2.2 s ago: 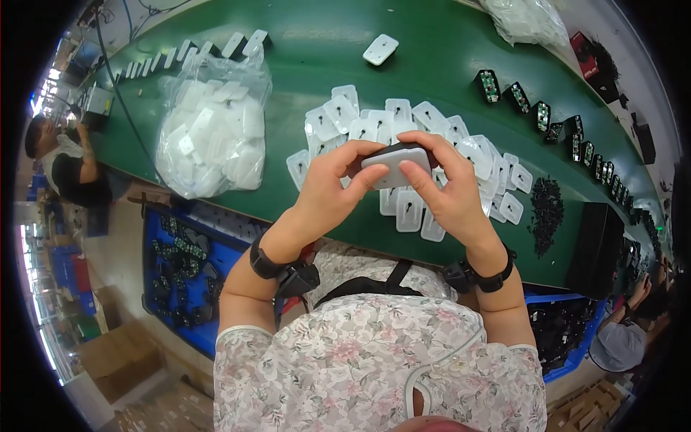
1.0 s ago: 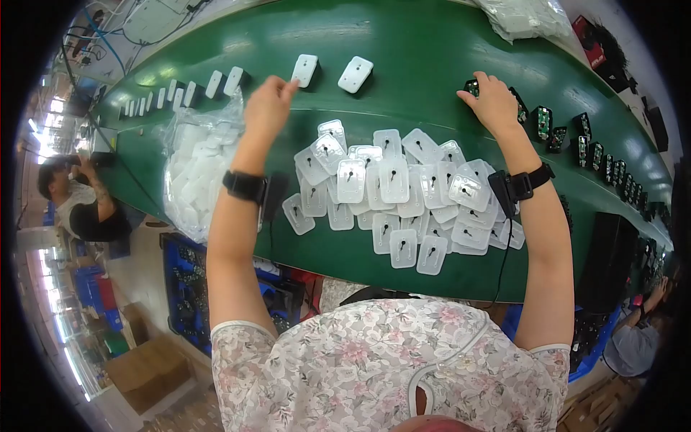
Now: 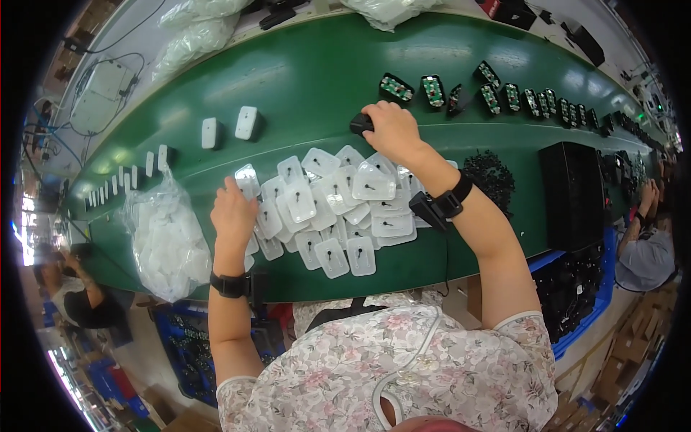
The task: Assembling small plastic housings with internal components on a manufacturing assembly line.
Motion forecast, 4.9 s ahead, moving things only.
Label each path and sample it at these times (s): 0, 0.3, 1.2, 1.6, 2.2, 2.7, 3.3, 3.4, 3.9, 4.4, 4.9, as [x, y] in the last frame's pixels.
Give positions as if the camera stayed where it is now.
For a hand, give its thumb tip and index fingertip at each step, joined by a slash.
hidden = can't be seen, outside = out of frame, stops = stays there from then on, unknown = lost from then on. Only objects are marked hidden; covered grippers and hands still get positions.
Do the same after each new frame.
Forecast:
black housing with circuit board: [364, 123] [367, 125] [348, 107] [328, 89] [299, 100] [294, 102] [290, 87] [282, 85] [244, 104] [229, 106] [247, 109]
translucent white cover: [246, 180] [241, 166] [302, 136] [310, 104] [294, 109] [293, 102] [292, 93] [283, 92] [247, 111] [225, 106] [243, 107]
left hand: [252, 201]/[231, 183] [241, 183]/[225, 155] [305, 152]/[309, 121] [315, 115]/[314, 87] [285, 119]/[305, 94] [284, 128]/[303, 101] [302, 104]/[295, 93] [298, 98]/[293, 91] [291, 109]/[285, 97] [267, 102]/[272, 100] [280, 114]/[281, 111]
right hand: [367, 133]/[367, 113] [367, 137]/[368, 117] [365, 120]/[361, 95] [348, 96]/[343, 74] [326, 104]/[316, 88] [322, 111]/[312, 97] [306, 93]/[299, 80] [302, 88]/[295, 76] [290, 86]/[286, 84] [283, 79]/[275, 67] [291, 103]/[286, 87]

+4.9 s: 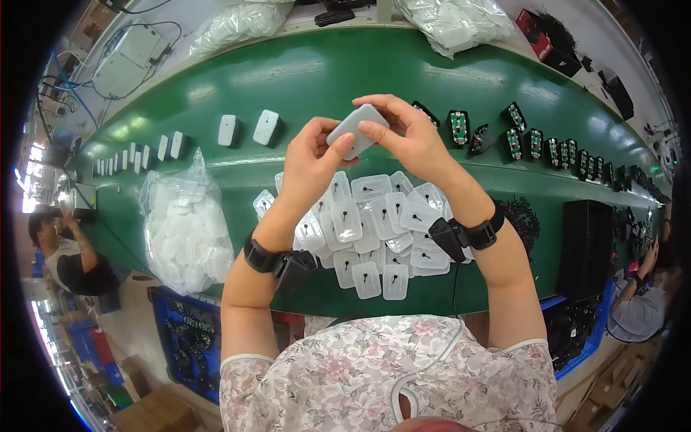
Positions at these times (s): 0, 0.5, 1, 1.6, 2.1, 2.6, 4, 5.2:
black housing with circuit board: [357, 133] [330, 113] [324, 117] [288, 117] stops
black housing with circuit board: [424, 114] [417, 117] [409, 117] [414, 113] [380, 162] [397, 198] [390, 216] [390, 130]
translucent white cover: [357, 131] [329, 111] [323, 115] [286, 115] stops
left hand: [349, 133]/[345, 127] [325, 110]/[323, 120] [326, 114]/[303, 127] [351, 182]/[328, 160] [367, 181]/[367, 135] [393, 222]/[391, 165] [374, 244]/[382, 175] [308, 186]/[289, 174]
right hand: [365, 126]/[358, 106] [410, 114]/[420, 97] [395, 124]/[402, 100] [405, 109]/[413, 96] [404, 157]/[406, 144] [417, 195]/[413, 187] [404, 220]/[413, 208] [385, 111]/[383, 107]

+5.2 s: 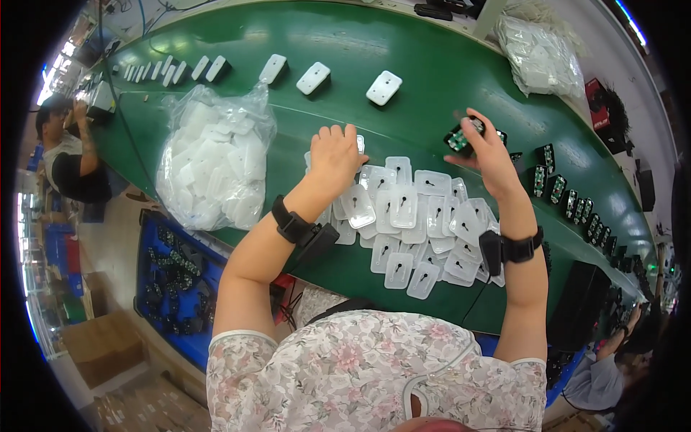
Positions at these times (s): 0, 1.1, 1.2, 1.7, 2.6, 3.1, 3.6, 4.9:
black housing with circuit board: [463, 136] [437, 121] [434, 122] [428, 121] [442, 107] [435, 102] [410, 97] [410, 97]
black housing with circuit board: [500, 138] [500, 138] [500, 138] [500, 138] [500, 138] [488, 119] [475, 145] [340, 144]
translucent white cover: [354, 146] [431, 128] [429, 130] [434, 120] [442, 105] [435, 100] [410, 95] [410, 95]
translucent white cover: [311, 160] [311, 160] [311, 160] hidden hidden hidden [321, 165] [344, 156]
left hand: [362, 157]/[347, 139] [399, 125]/[429, 108] [392, 128]/[425, 113] [394, 130]/[419, 113] [426, 101]/[423, 104] [420, 95]/[400, 105] [332, 161]/[305, 144] [326, 158]/[341, 126]
right hand: [469, 118]/[463, 113] [444, 132]/[441, 114] [440, 133]/[436, 114] [432, 133]/[428, 116] [471, 108]/[486, 99] [485, 115]/[490, 105] [480, 150]/[479, 128] [370, 149]/[360, 126]

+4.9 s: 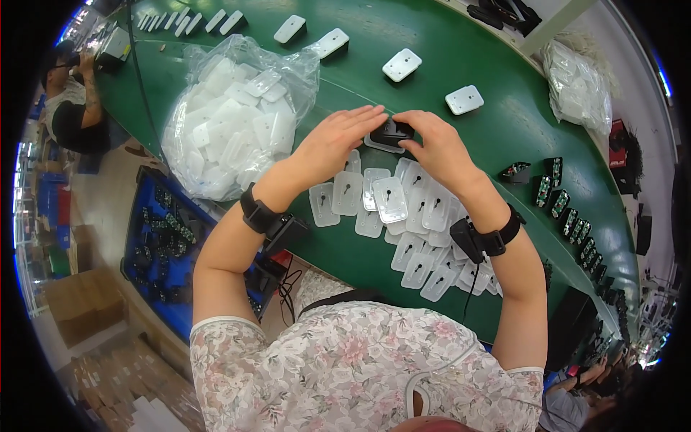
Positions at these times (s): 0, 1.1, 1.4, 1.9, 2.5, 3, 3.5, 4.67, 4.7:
black housing with circuit board: [391, 132] [385, 134] [393, 127] [390, 110] [339, 53] [332, 48] stops
black housing with circuit board: [514, 172] [514, 172] [514, 172] [514, 172] [514, 172] [500, 147] [481, 212] [471, 266] [471, 264]
translucent white cover: [382, 143] [390, 140] [393, 140] [388, 120] [338, 51] [331, 47] stops
left hand: [358, 141]/[383, 111] [345, 145]/[379, 125] [378, 143]/[378, 120] [374, 110]/[369, 101] [333, 50]/[329, 69] [392, 119]/[387, 101] [459, 227]/[484, 169] [458, 296]/[480, 207] [458, 297]/[478, 207]
right hand: [408, 140]/[403, 115] [400, 147]/[391, 125] [397, 130]/[392, 112] [397, 122]/[399, 90] [540, 169]/[539, 154] [502, 161]/[518, 139] [499, 250]/[537, 227] [484, 272]/[506, 276] [482, 271]/[506, 271]

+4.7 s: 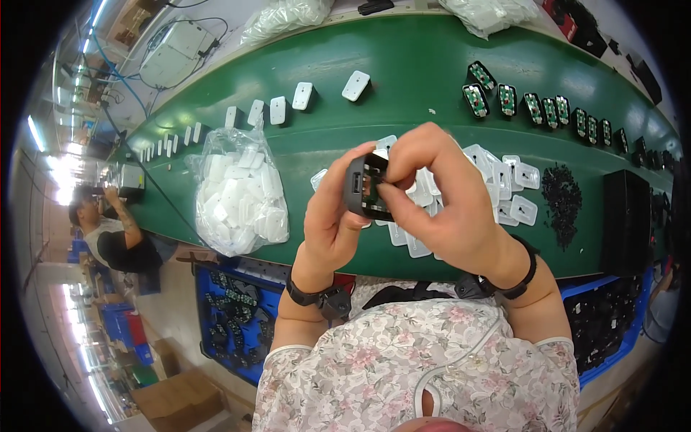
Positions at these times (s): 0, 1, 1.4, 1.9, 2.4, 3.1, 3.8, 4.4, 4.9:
black housing with circuit board: [369, 187] [422, 252] [392, 152] [368, 121] [319, 147] [320, 153] [337, 125] [386, 90] [365, 91]
black housing with circuit board: [475, 100] [475, 100] [475, 100] [475, 100] [475, 100] [475, 100] [475, 100] [441, 95] [451, 116]
translucent white cover: [321, 179] [321, 179] [321, 179] [322, 156] [321, 156] [331, 142] [341, 129] [385, 88] [364, 90]
left hand: [366, 216]/[359, 145] [398, 245]/[433, 221] [319, 185]/[312, 192] [339, 162]/[318, 159] [310, 166]/[317, 142] [307, 180]/[323, 150] [338, 134]/[332, 128] [381, 89]/[376, 103] [341, 216]/[321, 203]
right hand: [389, 188]/[390, 172] [464, 283]/[379, 246] [424, 152]/[401, 134] [386, 128]/[381, 104] [346, 148]/[329, 133] [346, 152]/[327, 141] [352, 115]/[355, 102] [440, 90]/[450, 78] [464, 124]/[453, 99]

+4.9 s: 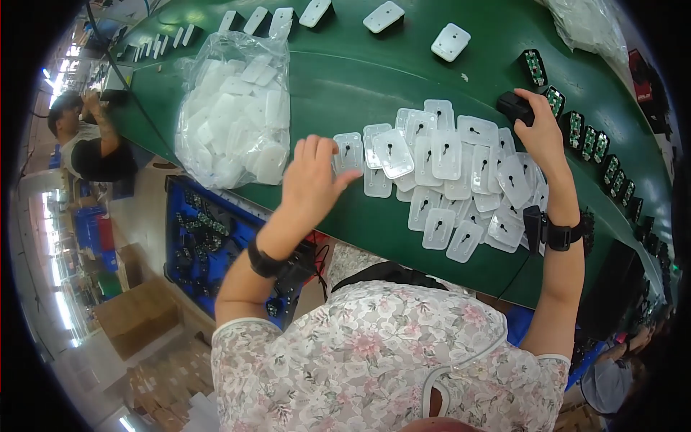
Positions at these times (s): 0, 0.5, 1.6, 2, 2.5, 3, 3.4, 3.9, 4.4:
black housing with circuit board: [515, 108] [526, 89] [351, 98] [351, 110] [357, 105] [329, 26] [324, 24] [316, 24] [316, 24]
black housing with circuit board: [533, 67] [533, 67] [533, 67] [533, 67] [533, 67] [533, 67] [533, 67] [511, 55] [471, 50]
translucent white cover: [348, 154] [345, 117] [343, 112] [351, 120] [339, 66] [328, 24] [322, 22] [316, 22] [316, 22]
left hand: [353, 170]/[334, 149] [344, 141]/[334, 118] [310, 138]/[317, 104] [324, 136]/[342, 108] [344, 132]/[343, 102] [327, 31]/[328, 36] [320, 25]/[323, 36] [313, 25]/[281, 24] [318, 135]/[305, 105]
right hand: [522, 121]/[520, 90] [521, 100]/[526, 76] [378, 100]/[352, 83] [376, 106]/[348, 94] [373, 94]/[344, 84] [406, 47]/[400, 41] [508, 61]/[493, 55] [506, 38]/[519, 33] [479, 46]/[484, 37]

